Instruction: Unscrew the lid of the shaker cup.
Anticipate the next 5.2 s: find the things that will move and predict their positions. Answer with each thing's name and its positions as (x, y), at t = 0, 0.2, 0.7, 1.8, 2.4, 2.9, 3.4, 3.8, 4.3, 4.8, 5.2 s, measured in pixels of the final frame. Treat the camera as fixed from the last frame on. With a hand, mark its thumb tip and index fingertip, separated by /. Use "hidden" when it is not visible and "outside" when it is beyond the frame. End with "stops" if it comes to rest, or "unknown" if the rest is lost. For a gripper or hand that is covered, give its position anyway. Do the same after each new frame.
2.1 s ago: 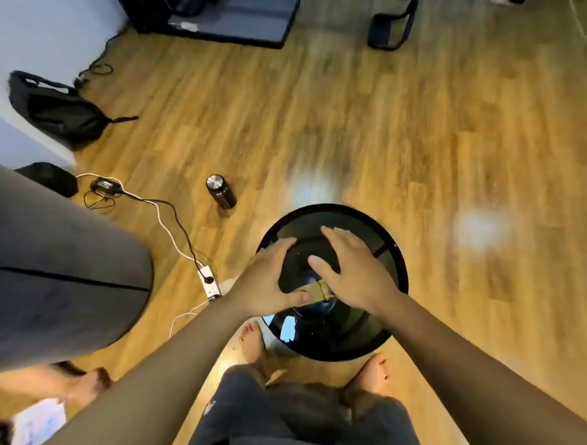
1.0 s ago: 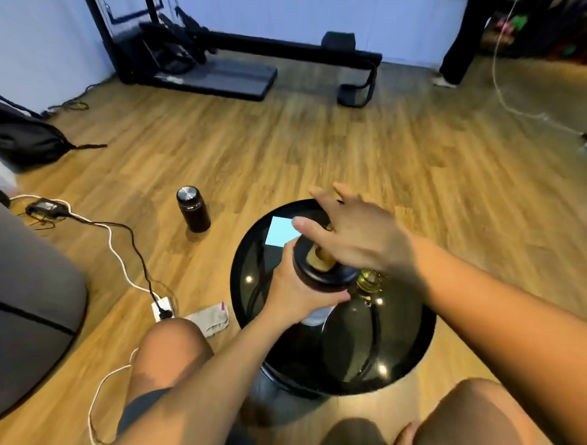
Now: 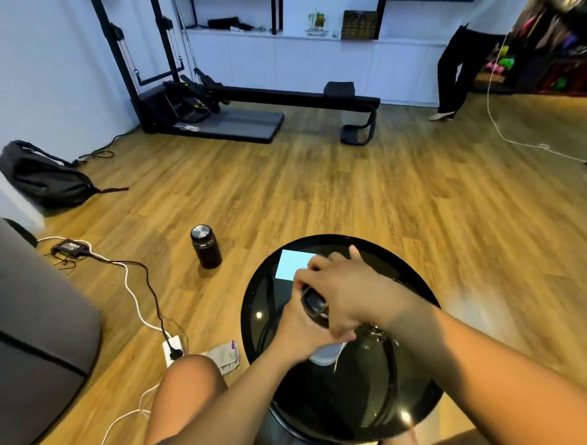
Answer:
left hand: (352, 339)/(320, 282) (351, 338)/(321, 285) (345, 336)/(326, 298) (353, 339)/(326, 286) (352, 338)/(328, 289) (355, 338)/(323, 284) (353, 337)/(323, 287) (339, 338)/(319, 291) (353, 338)/(321, 288) (353, 337)/(322, 286) (352, 337)/(326, 291)
right hand: (338, 330)/(299, 286) (304, 310)/(293, 260) (336, 329)/(295, 310) (325, 327)/(303, 290) (308, 313)/(304, 296) (303, 270)/(319, 270) (297, 277)/(325, 262) (328, 336)/(291, 297) (310, 303)/(313, 273) (303, 273)/(321, 268) (294, 286)/(302, 268)

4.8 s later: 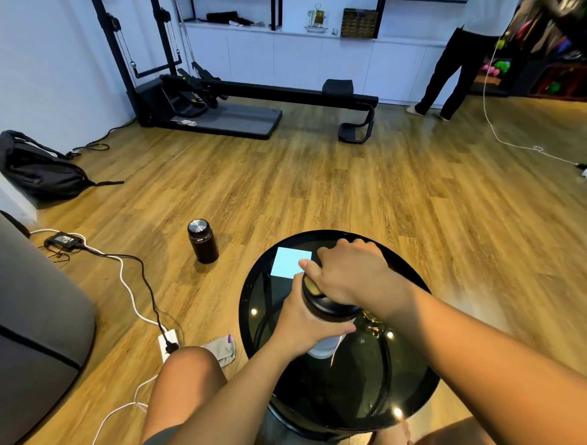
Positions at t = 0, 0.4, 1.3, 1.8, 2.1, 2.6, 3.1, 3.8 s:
left hand: (351, 328)/(321, 278) (351, 329)/(325, 284) (350, 330)/(322, 276) (349, 329)/(322, 279) (351, 327)/(324, 280) (351, 329)/(324, 285) (349, 332)/(329, 291) (349, 329)/(325, 286)
right hand: (304, 265)/(320, 261) (295, 276)/(303, 259) (324, 312)/(278, 269) (311, 293)/(306, 278) (292, 283)/(297, 263) (285, 300)/(299, 289) (308, 318)/(303, 306) (282, 279)/(293, 266)

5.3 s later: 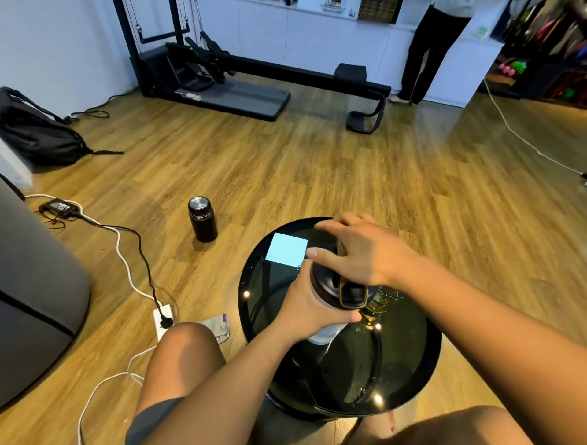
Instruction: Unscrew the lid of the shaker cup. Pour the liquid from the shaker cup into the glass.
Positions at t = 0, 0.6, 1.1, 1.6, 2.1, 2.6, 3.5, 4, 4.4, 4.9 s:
translucent shaker cup: (326, 328) (325, 329) (337, 295) (340, 296) (348, 284) (360, 278) (349, 264) (345, 263) stops
black and gold shaker lid: (340, 280) (339, 275) (406, 281) (416, 343) (409, 352) stops
left hand: (357, 319)/(330, 263) (356, 317)/(331, 261) (358, 320)/(325, 263) (364, 319)/(331, 260) (368, 308)/(347, 247) (374, 303)/(378, 249) (360, 294)/(373, 247) (356, 294)/(368, 249) stops
right hand: (306, 257)/(313, 234) (319, 303)/(312, 225) (398, 281)/(414, 233) (435, 329)/(406, 320) (428, 338)/(398, 329) (425, 338)/(395, 332) stops

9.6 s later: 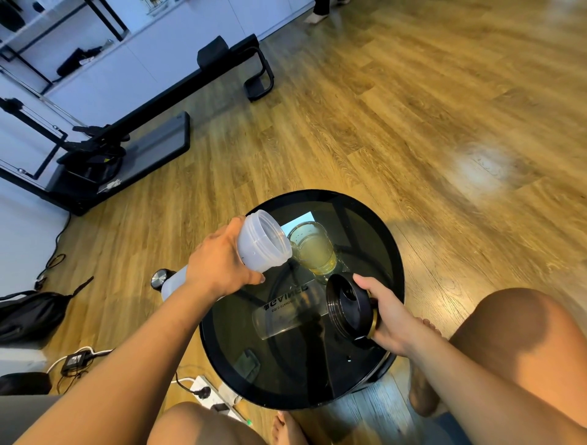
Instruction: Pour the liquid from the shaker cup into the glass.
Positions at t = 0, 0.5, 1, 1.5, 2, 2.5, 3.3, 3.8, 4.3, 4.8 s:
translucent shaker cup: (231, 260) (231, 259) (231, 258) (231, 258) (231, 257) (230, 256) (225, 253) (224, 252) (222, 251) (218, 245)
left hand: (265, 281)/(251, 231) (265, 281)/(252, 229) (264, 281)/(251, 228) (265, 281)/(252, 228) (264, 280)/(251, 229) (265, 279)/(253, 227) (260, 276)/(249, 222) (259, 274)/(249, 219) (258, 272)/(247, 216) (254, 266)/(247, 208)

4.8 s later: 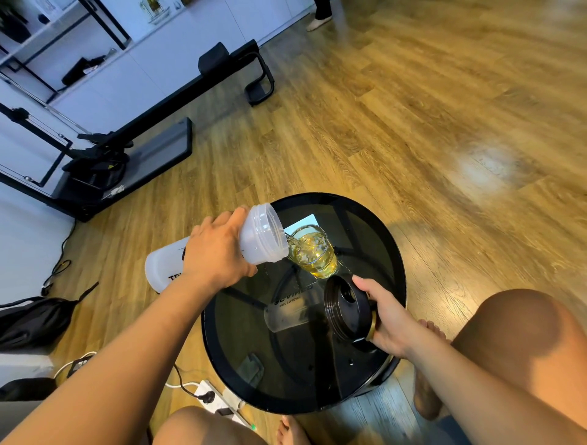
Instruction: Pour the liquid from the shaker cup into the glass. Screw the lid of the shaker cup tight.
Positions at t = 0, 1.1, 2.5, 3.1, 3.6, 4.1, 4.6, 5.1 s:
translucent shaker cup: (218, 250) (212, 215) (213, 219) (221, 226) (240, 292) (236, 325) (229, 342) (233, 335)
black and gold shaker lid: (350, 309) (350, 309) (351, 308) (350, 307) (357, 322) (271, 300) (194, 323) (198, 327)
left hand: (255, 271)/(247, 213) (241, 247)/(260, 200) (246, 247)/(259, 199) (265, 253)/(259, 199) (267, 300)/(212, 270) (270, 342)/(202, 308) (253, 332)/(210, 296) (266, 323)/(211, 296)
right hand: (349, 283)/(333, 294) (351, 283)/(336, 293) (350, 283)/(334, 294) (352, 281)/(335, 291) (355, 292)/(338, 304) (238, 297)/(250, 247) (194, 354)/(165, 290) (202, 364)/(175, 300)

